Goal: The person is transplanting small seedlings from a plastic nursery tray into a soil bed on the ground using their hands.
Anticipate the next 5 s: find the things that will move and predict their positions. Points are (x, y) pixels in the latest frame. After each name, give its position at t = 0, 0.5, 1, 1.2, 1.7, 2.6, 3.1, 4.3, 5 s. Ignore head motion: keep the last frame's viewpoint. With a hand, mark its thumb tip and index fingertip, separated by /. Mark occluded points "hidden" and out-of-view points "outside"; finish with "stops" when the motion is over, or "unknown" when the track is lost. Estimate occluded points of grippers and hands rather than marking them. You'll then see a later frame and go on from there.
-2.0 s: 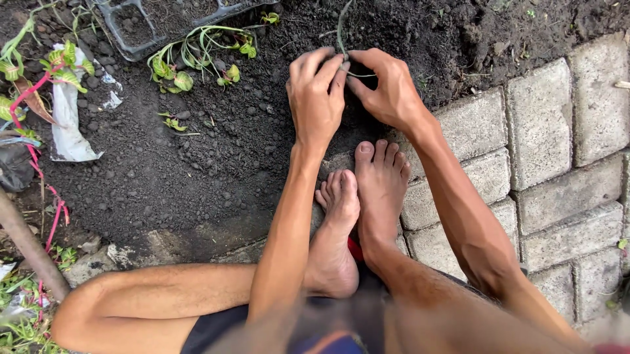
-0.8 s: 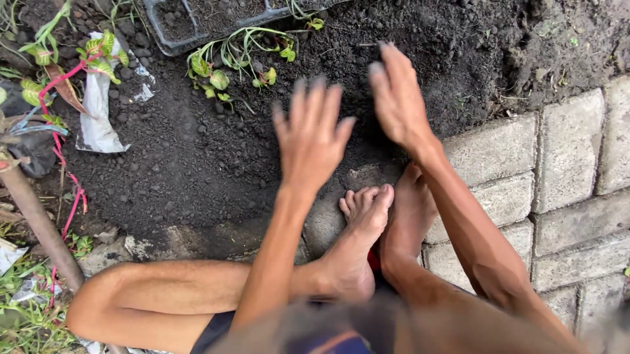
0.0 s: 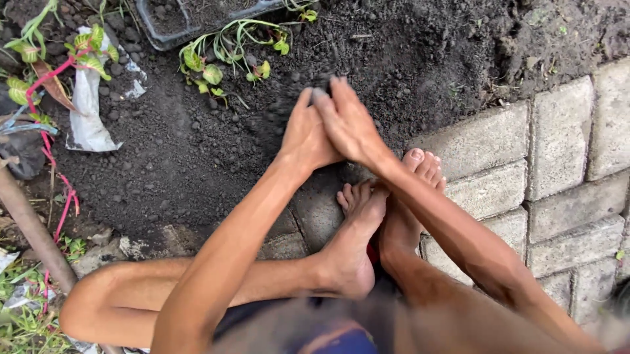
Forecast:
green and reddish leafy seedling: (259, 72) (259, 72) (259, 72) (259, 72) (260, 103) (259, 104) (211, 113) (234, 108) (234, 108)
left hand: (309, 89)/(350, 84) (257, 178)/(250, 166) (207, 183)/(198, 167) (178, 131)/(161, 113) (237, 146)/(225, 131) (213, 110)/(193, 98) (221, 121)/(214, 108) (357, 104)/(362, 71) (304, 151)/(291, 134)
right hand: (317, 95)/(323, 87) (217, 164)/(245, 133) (266, 132)/(262, 119) (276, 104)/(270, 91) (262, 126)/(246, 108) (272, 101)/(276, 78) (275, 106)/(267, 97) (370, 41)/outside (299, 133)/(306, 108)

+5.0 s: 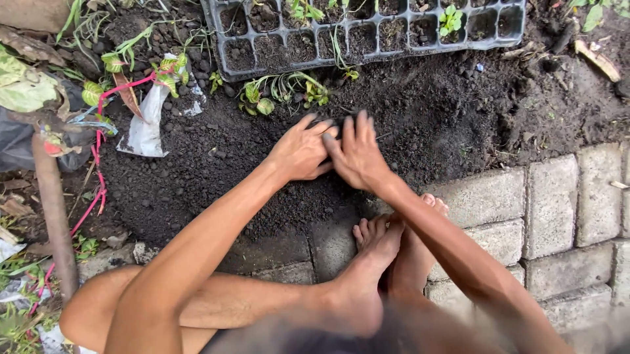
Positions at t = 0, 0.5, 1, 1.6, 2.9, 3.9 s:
forked grass-like seedling: hidden (269, 133) (269, 133) (269, 133) (269, 133) (324, 125)
left hand: (333, 166)/(321, 150) (273, 180)/(271, 169) (267, 185)/(252, 175) (355, 187)/(359, 166) (259, 206)/(255, 192) (245, 163)/(212, 139)
right hand: (333, 148)/(338, 131) (258, 173)/(284, 153) (265, 167)/(269, 158) (363, 162)/(379, 141) (290, 175)/(289, 159) (340, 124)/(335, 115)

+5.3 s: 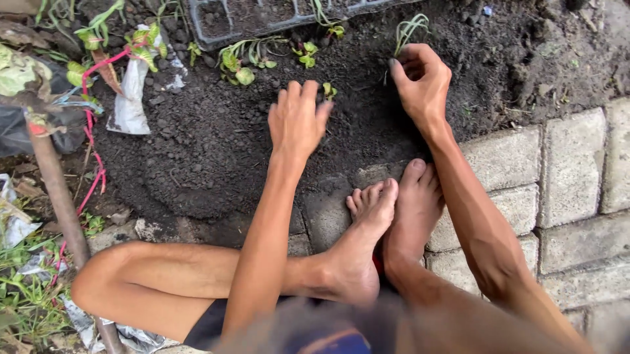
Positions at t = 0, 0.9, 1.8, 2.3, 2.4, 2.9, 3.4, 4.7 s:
forked grass-like seedling: (407, 32) (415, 33) (424, 27) (428, 25) (427, 28) (429, 24) (426, 28) (436, 32)
green and reddish leafy seedling: (329, 90) (310, 58) stops
left hand: (333, 110)/(318, 93) (297, 68)/(292, 51) (292, 116)/(288, 107) (382, 93)/(376, 39) (393, 86)/(396, 36) (363, 76)/(364, 33) (254, 139)/(198, 113) (249, 134)/(225, 125)
right hand: (395, 65)/(399, 57) (402, 62)/(406, 56) (413, 59)/(414, 52) (416, 56)/(418, 47) (416, 58)/(418, 48) (411, 57)/(429, 32) (398, 62)/(413, 34) (265, 52)/(274, 50)

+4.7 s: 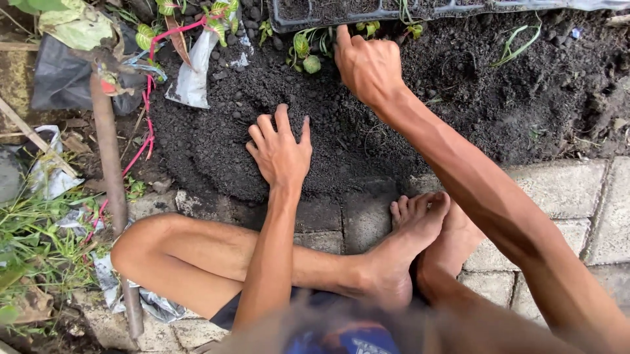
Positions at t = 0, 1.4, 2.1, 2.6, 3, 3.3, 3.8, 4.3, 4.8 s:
small thin grass-like seedling: (329, 40) (558, 80) (535, 103) (528, 96) stops
tiny yellow-green seedling: (414, 30) (414, 30) (414, 30) (414, 30) (437, 35) (441, 45) (448, 62) (456, 80) (460, 78)
left hand: (306, 121)/(284, 108) (483, 120)/(509, 63) (502, 111)/(516, 91) (343, 165)/(296, 124) (332, 132)/(311, 113) (336, 130)/(326, 123) (426, 109)/(434, 57) (444, 101)/(443, 61) (354, 156)/(301, 117)
right hand: (340, 40)/(349, 39) (523, 109)/(522, 90) (525, 115)/(532, 101) (416, 57)/(412, 37) (432, 55)/(439, 57) (460, 91)/(461, 85) (469, 88)/(466, 79) (466, 86)/(461, 75) (385, 57)/(393, 44)

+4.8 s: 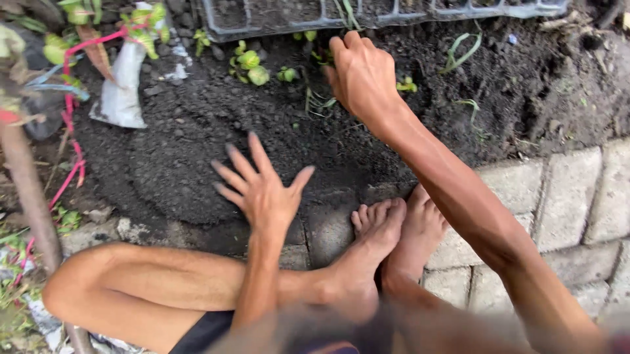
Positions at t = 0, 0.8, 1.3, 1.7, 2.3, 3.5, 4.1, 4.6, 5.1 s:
green and reddish leafy seedling: (325, 57) (401, 137) (411, 122) (414, 124) stops
small green leafy seedling: (307, 35) (307, 35) (307, 35) (307, 35) (325, 60) (377, 83) (371, 83) (388, 75) (373, 90)
left hand: (313, 169)/(253, 133) (358, 154)/(354, 132) (406, 143)/(408, 112) (382, 147)/(372, 110) (263, 108)/(217, 91) (375, 123)/(357, 87) (340, 96)/(343, 81) (377, 73)/(403, 59) (333, 107)/(326, 85)
right hand: (335, 66)/(343, 53) (419, 140)/(412, 137) (423, 136)/(418, 125) (384, 102)/(393, 80) (330, 73)/(330, 63) (384, 101)/(384, 98) (380, 102)/(386, 85) (383, 107)/(382, 99) (372, 90)/(373, 79)

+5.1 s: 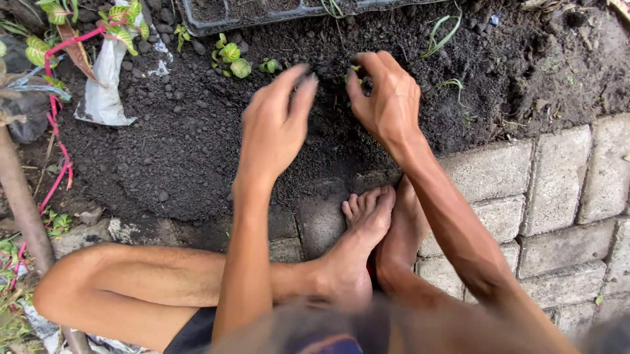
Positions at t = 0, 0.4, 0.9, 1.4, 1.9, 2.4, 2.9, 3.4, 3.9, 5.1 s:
tiny round-leaved seedling: (270, 66) (268, 70) (305, 81) (359, 105) (374, 125) (359, 119) (357, 118) (357, 121) hidden hidden
broad-leaved seedling clump: (231, 58) (231, 58) (231, 58) (231, 58) (231, 58) (231, 58) (231, 58) (231, 58) (221, 57) (268, 59)
left hand: (314, 89)/(307, 69) (327, 157)/(274, 115) (293, 227)/(264, 156) (339, 149)/(300, 108) (350, 136)/(310, 104) (357, 154)/(351, 134) (357, 137)/(339, 106) (358, 139)/(350, 115) (250, 158)/(176, 149) (322, 135)/(281, 105)
right hand: (355, 74)/(355, 61) (279, 78)/(278, 58) (314, 84)/(314, 72) (361, 111)/(353, 92) (384, 140)/(378, 120) (371, 130)/(366, 116) (370, 130)/(365, 116) (366, 129)/(365, 115) (240, 79)/(214, 61) (280, 73)/(281, 61)

